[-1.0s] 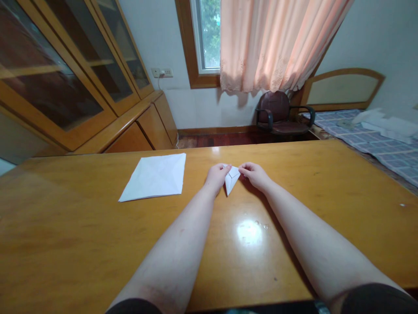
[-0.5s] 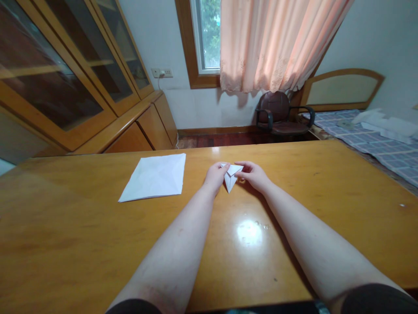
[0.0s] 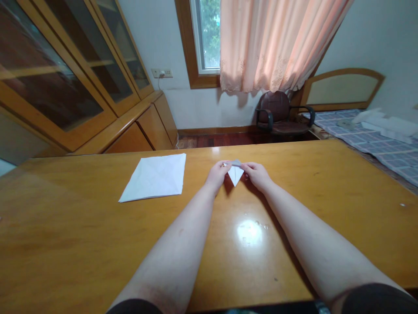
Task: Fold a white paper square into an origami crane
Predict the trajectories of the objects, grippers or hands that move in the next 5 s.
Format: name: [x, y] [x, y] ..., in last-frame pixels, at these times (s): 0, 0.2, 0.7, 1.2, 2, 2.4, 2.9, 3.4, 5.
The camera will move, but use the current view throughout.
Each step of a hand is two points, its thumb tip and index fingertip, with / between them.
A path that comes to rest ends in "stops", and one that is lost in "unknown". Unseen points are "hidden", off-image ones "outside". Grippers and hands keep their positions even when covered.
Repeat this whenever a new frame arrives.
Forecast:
left hand: [232, 165]/[232, 163] [236, 169]/[234, 166] [232, 165]/[232, 167] [230, 168]/[226, 165] [233, 169]/[231, 162] [240, 175]/[235, 161] [234, 167]/[232, 159] [232, 165]/[233, 164] [231, 176]/[236, 172]
right hand: [240, 166]/[238, 170] [241, 165]/[241, 171] [240, 166]/[244, 173] [241, 166]/[244, 173] [239, 175]/[237, 171] [239, 169]/[236, 171] [239, 169]/[236, 170] [242, 166]/[239, 167] [244, 164]/[243, 162]

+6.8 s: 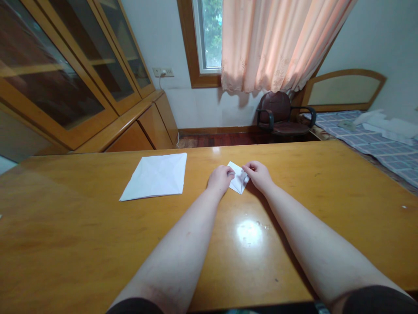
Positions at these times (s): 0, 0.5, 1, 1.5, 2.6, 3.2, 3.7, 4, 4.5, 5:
left hand: [233, 177]/[233, 174] [231, 173]/[232, 172] [228, 175]/[233, 170] [244, 187]/[236, 168] [238, 176]/[238, 177] [231, 166]/[231, 168] [227, 170]/[230, 166] [224, 170]/[227, 165] [223, 169]/[226, 165] [238, 173]/[241, 173]
right hand: [244, 168]/[245, 172] [245, 170]/[245, 170] [245, 171]/[243, 171] [246, 169]/[246, 168] [246, 163]/[244, 170] [236, 175]/[235, 172] [236, 185]/[232, 175] [235, 188]/[231, 175] [239, 179]/[233, 176] [239, 170]/[241, 175]

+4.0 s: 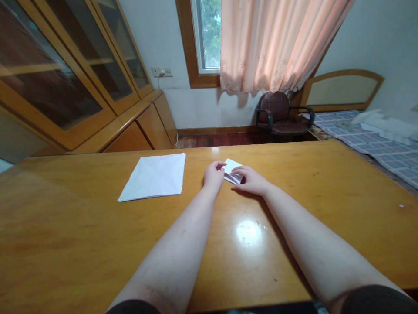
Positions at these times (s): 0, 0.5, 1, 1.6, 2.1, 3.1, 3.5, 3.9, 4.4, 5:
folded white origami paper: [233, 171] [232, 171] [237, 170] [237, 173] [238, 173] [238, 177] [237, 178] [239, 180] [242, 178] [235, 173]
left hand: [222, 170]/[226, 165] [222, 169]/[225, 165] [237, 173]/[239, 173] [234, 173]/[235, 174] [233, 170]/[235, 174] [232, 176]/[236, 177] [227, 178]/[234, 173] [231, 175]/[235, 175] [237, 179]/[242, 172] [232, 170]/[234, 171]
right hand: [233, 188]/[230, 175] [238, 179]/[232, 176] [238, 170]/[240, 175] [241, 170]/[239, 174] [242, 167]/[241, 173] [241, 173]/[238, 173] [243, 175]/[237, 173] [243, 172]/[240, 172] [249, 169]/[247, 163] [233, 181]/[232, 180]

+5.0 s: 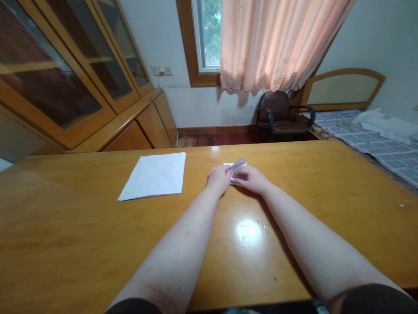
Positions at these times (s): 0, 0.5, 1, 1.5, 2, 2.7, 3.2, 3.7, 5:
left hand: [232, 169]/[234, 170] [234, 169]/[237, 169] [238, 173]/[240, 167] [229, 174]/[234, 171] [231, 176]/[236, 170] [231, 175]/[234, 170] [230, 175]/[233, 172] [235, 173]/[231, 174] [228, 173]/[227, 175]
right hand: [233, 180]/[233, 179] [235, 182]/[232, 178] [234, 182]/[231, 176] [240, 176]/[234, 175] [240, 175]/[233, 176] [234, 182]/[230, 177] [234, 176]/[232, 179] [238, 171]/[240, 177] [238, 176]/[237, 176]

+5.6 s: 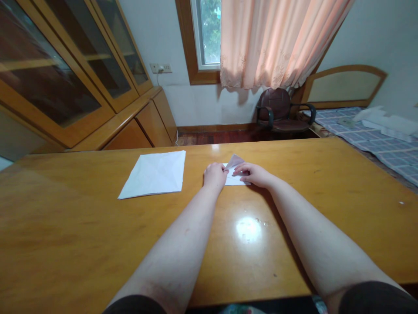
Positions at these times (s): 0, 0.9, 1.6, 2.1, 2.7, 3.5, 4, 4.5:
folded white origami paper: [234, 172] [236, 173] [235, 173] [239, 176] stops
left hand: [227, 171]/[226, 172] [235, 175]/[229, 165] [226, 171]/[226, 168] [231, 172]/[230, 174] [236, 175]/[236, 178] [236, 177]/[233, 175] stops
right hand: [241, 179]/[234, 175] [238, 175]/[232, 172] [240, 174]/[238, 172] [243, 170]/[245, 170] [241, 171]/[243, 173] [243, 166]/[248, 170] [238, 172]/[242, 173] [238, 170]/[240, 175]

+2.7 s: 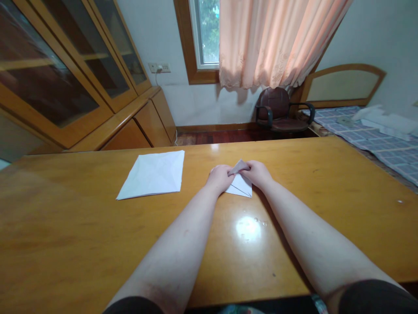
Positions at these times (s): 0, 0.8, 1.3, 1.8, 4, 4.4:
right hand: [240, 171]/[242, 172] [242, 166]/[247, 170] [237, 172]/[241, 172] [237, 169]/[239, 175] [238, 172]/[241, 176] [237, 181]/[235, 174]

